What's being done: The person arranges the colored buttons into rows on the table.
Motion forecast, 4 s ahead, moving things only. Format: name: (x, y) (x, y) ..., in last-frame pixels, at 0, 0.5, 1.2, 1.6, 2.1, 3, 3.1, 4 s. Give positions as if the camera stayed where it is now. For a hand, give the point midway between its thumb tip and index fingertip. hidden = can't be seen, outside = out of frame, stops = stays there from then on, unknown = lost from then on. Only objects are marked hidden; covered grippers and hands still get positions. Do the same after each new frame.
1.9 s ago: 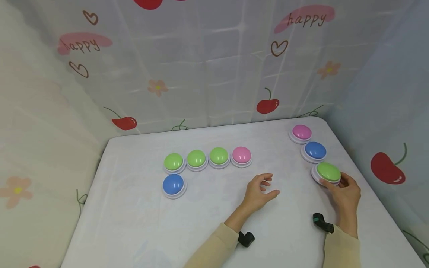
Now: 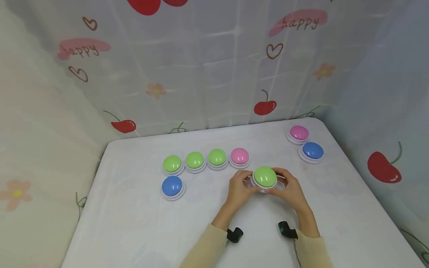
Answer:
green button with white base: (265, 178) (229, 178) (203, 181) (200, 182) stops
left hand: (260, 180) (225, 183) (200, 186) (198, 188) (197, 189) (195, 190) stops
right hand: (270, 179) (235, 180) (208, 181) (205, 181) (204, 182) (202, 183) (203, 182) (209, 181)

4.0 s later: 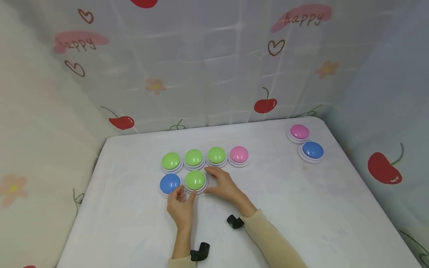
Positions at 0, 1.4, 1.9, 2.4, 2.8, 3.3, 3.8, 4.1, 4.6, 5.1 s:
blue button with white base: (312, 151) (312, 151) (308, 154) (280, 166) (258, 174) (234, 176) (223, 178) stops
left hand: (191, 188) (244, 181) (248, 181) (260, 174) (253, 177) (230, 182) (219, 184) stops
right hand: (207, 179) (317, 152) (313, 155) (284, 167) (261, 174) (237, 177) (226, 178) stops

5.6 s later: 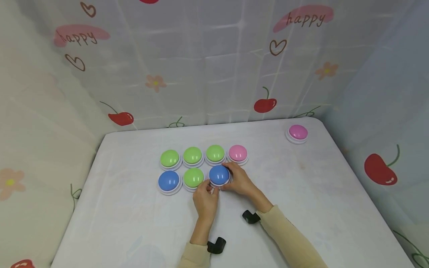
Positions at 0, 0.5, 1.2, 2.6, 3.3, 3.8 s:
magenta button with white base: (298, 133) (298, 133) (298, 133) (273, 162) (255, 173) (248, 174)
left hand: (216, 184) (235, 181) (266, 181) (266, 165) (252, 176) (245, 179)
right hand: (223, 176) (250, 165) (306, 135) (277, 163) (260, 174) (254, 175)

